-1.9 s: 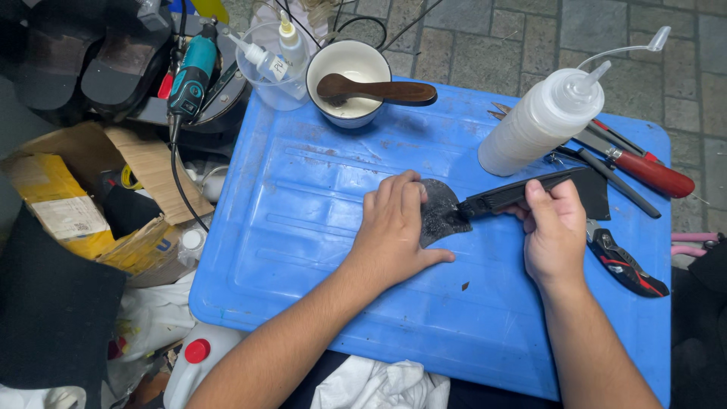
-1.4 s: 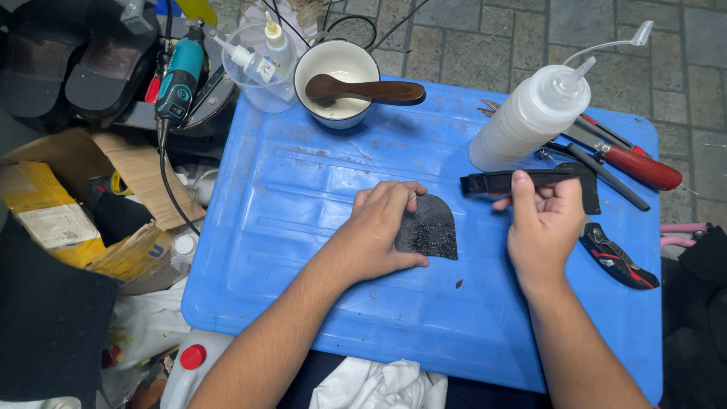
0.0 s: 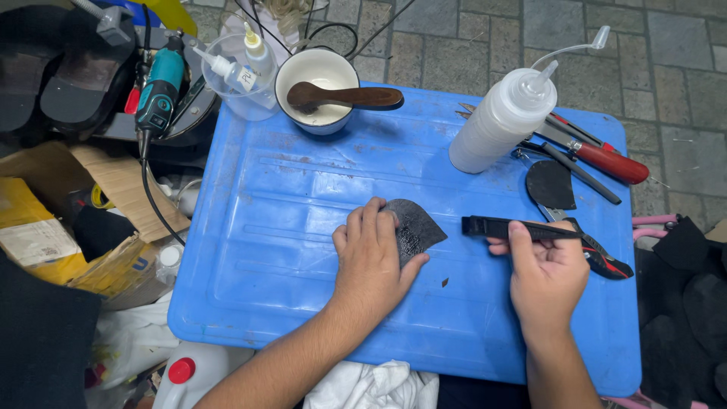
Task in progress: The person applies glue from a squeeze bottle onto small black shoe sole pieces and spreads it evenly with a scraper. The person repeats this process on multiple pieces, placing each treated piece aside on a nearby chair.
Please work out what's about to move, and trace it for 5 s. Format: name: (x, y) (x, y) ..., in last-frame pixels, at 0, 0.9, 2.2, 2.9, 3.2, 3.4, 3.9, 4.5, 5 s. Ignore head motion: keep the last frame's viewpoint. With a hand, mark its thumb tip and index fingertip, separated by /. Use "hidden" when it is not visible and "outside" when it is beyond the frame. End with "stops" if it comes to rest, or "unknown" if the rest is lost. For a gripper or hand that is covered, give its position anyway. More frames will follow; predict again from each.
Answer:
black glue scraper brush: (518, 229) (491, 228) (445, 248) (427, 268) (432, 273) (499, 260) (479, 234) hidden hidden
black rounded sole piece: (412, 228) (408, 222) (412, 229) (415, 229) (417, 229) (414, 231) (414, 231) (442, 251) (712, 318)
left hand: (423, 261)/(394, 218) (378, 257)/(368, 182) (404, 272)/(395, 202) (396, 284)/(396, 201) (386, 283)/(395, 201) (358, 226)/(360, 194) (353, 196)/(351, 191) (337, 200)/(337, 204) (314, 188)/(308, 190)
right hand: (502, 228)/(504, 228) (508, 211)/(495, 212) (451, 259)/(451, 244) (431, 281)/(429, 265) (430, 291)/(432, 275) (492, 263)/(490, 247) (445, 250)/(456, 210) (464, 294)/(454, 216) (702, 335)/outside

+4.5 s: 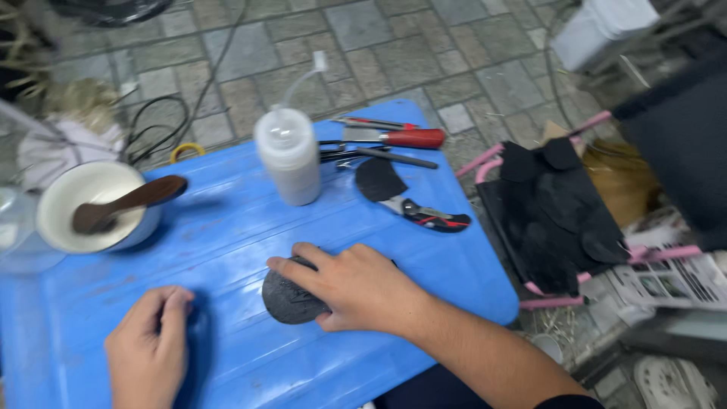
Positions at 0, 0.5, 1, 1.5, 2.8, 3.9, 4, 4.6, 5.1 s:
black glue scraper brush: hidden hidden hidden hidden (341, 249) (315, 241) (314, 253) (339, 237) (337, 259)
black rounded sole piece: (293, 292) (534, 205) (508, 212) (508, 212) hidden hidden hidden hidden hidden
black sole piece with angled corners: (519, 162) (519, 162) (519, 162) (514, 156) (225, 291) (225, 291) (225, 291) (225, 291) (231, 295)
left hand: (174, 300)/(181, 300) (178, 281)/(174, 286) unknown
right hand: (328, 320)/(276, 260) (528, 227)/(558, 184) (504, 199)/(522, 183) (514, 166)/(540, 160) (301, 251)/(287, 229) (308, 178)/(269, 202) (301, 186)/(267, 206) (318, 206)/(302, 204) (300, 280)/(291, 263)

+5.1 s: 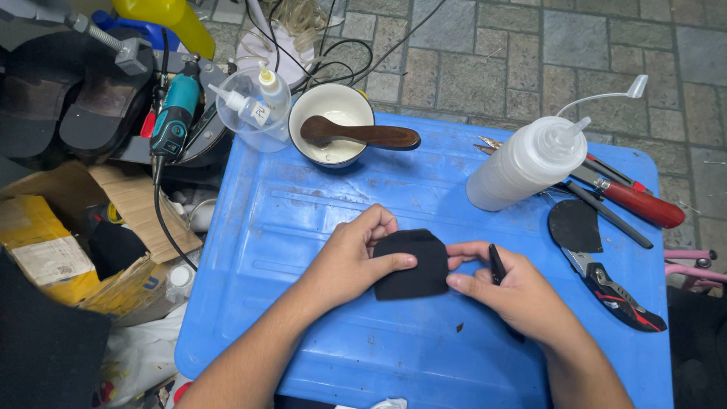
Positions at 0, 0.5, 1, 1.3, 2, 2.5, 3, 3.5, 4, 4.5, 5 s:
black glue scraper brush: (502, 284) (509, 285) (502, 254) (486, 235) (560, 262) (576, 254) (561, 250) (553, 253) (567, 256) (600, 279) (582, 298)
black sole piece with angled corners: (411, 265) (427, 267) (429, 255) (428, 255) (413, 256) (445, 268) stops
large white glue squeeze bottle: (526, 164) (526, 164) (526, 164) (515, 158) (569, 206) (549, 212) (527, 215) (521, 215) (536, 215) (568, 237) (545, 259)
left hand: (411, 263)/(395, 235) (377, 218)/(380, 226) (393, 259)/(389, 223) (422, 304)/(403, 251) (384, 265)/(388, 231) (426, 307)/(402, 229) (403, 302)/(434, 215) (405, 297)/(439, 219) (406, 297)/(427, 227) (407, 295)/(407, 240) (406, 296)/(408, 239)
right hand: (457, 282)/(450, 261) (465, 282)/(463, 256) (576, 182)/(461, 187) (537, 170)/(459, 168) (593, 221)/(559, 210) (545, 231)/(548, 213) (510, 239)/(529, 204) (498, 236)/(524, 200) (509, 236)/(537, 201) (538, 254)/(572, 221) (522, 277)/(544, 248)

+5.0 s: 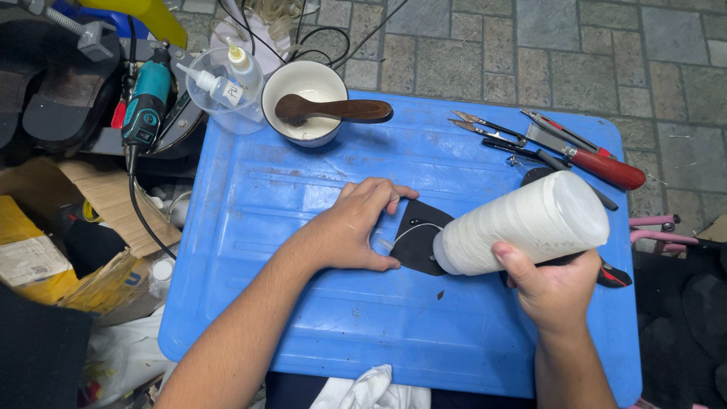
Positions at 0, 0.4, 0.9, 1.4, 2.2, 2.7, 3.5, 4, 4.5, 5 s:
black glue scraper brush: (557, 261) (535, 241) (546, 256) (536, 253) (484, 220) (498, 203) (447, 192) (449, 191) (479, 186) (486, 200)
black sole piece with angled corners: (425, 239) (424, 240) (427, 239) (424, 228) (429, 221) (406, 233) (410, 231) (409, 233) (409, 233) (416, 237)
large white glue squeeze bottle: (521, 225) (500, 204) (556, 203) (542, 198) (505, 119) stops
left hand: (390, 272)/(390, 215) (388, 273)/(403, 205) (388, 273)/(401, 205) (390, 243)/(398, 196) (439, 266)/(422, 182) (398, 279)/(404, 186) (408, 277)/(398, 190) (408, 276)/(396, 192) (408, 275)/(392, 194) (423, 281)/(393, 202)
right hand: (500, 245)/(521, 216) (479, 221)/(506, 190) (549, 210)/(548, 195) (591, 188)/(546, 183) (518, 163)/(482, 170) (503, 206)/(504, 191) (450, 191)/(450, 193) (456, 183)/(455, 187) (464, 186)/(465, 189) (474, 199)/(475, 203)

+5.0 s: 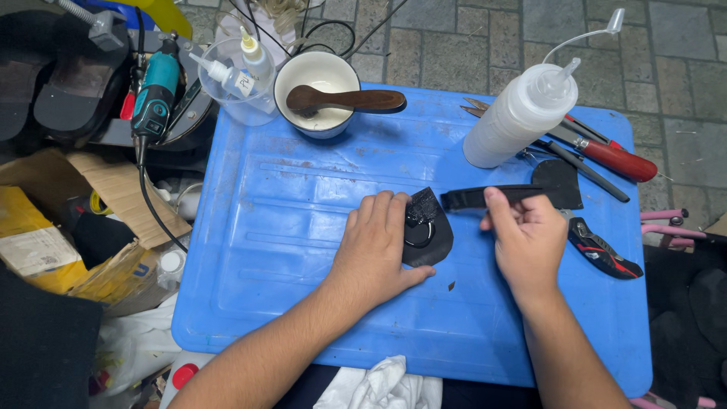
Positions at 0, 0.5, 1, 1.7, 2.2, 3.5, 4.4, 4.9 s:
black glue scraper brush: (495, 197) (502, 208) (501, 212) (478, 216) (503, 218) (508, 226) (502, 217) (459, 231)
black sole piece with angled corners: (424, 229) (428, 234) (418, 239) (418, 240) (418, 249) (416, 252) (406, 237) (408, 243)
left hand: (428, 274)/(403, 194) (449, 275)/(399, 201) (395, 279)/(399, 193) (407, 281)/(382, 204) (427, 287)/(372, 232) (391, 287)/(410, 212) (423, 274)/(369, 217) (387, 295)/(405, 176)
right hand: (483, 195)/(484, 199) (494, 204)/(494, 208) (489, 209)/(489, 210) (482, 210)/(479, 214) (487, 216)/(484, 218) (493, 225)/(489, 227) (484, 217)/(479, 220) (468, 223)/(465, 226)

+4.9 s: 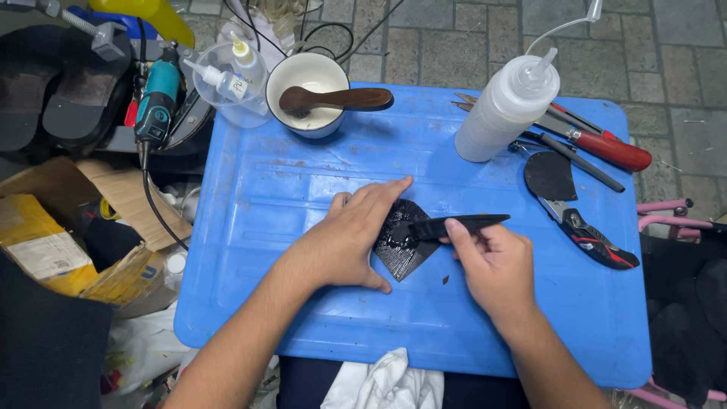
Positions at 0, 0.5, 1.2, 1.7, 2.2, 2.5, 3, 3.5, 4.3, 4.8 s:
black glue scraper brush: (457, 225) (497, 221) (468, 223) (455, 247) (446, 222) (439, 252) (457, 266) (482, 256) (463, 284) (482, 290)
left hand: (387, 291)/(398, 173) (408, 291)/(392, 195) (431, 276)/(378, 208) (428, 274)/(378, 206) (415, 278)/(398, 196) (413, 277)/(397, 195) (406, 276)/(394, 201) (406, 277)/(394, 204) (405, 277)/(396, 207) (397, 274)/(398, 210)
right hand: (465, 217)/(463, 220) (479, 221)/(477, 223) (478, 216)/(479, 222) (435, 257)/(441, 243) (445, 234)/(446, 224) (439, 260)/(441, 247) (454, 268)/(453, 251) (478, 272)/(472, 253) (468, 289)/(456, 269) (481, 294)/(462, 276)

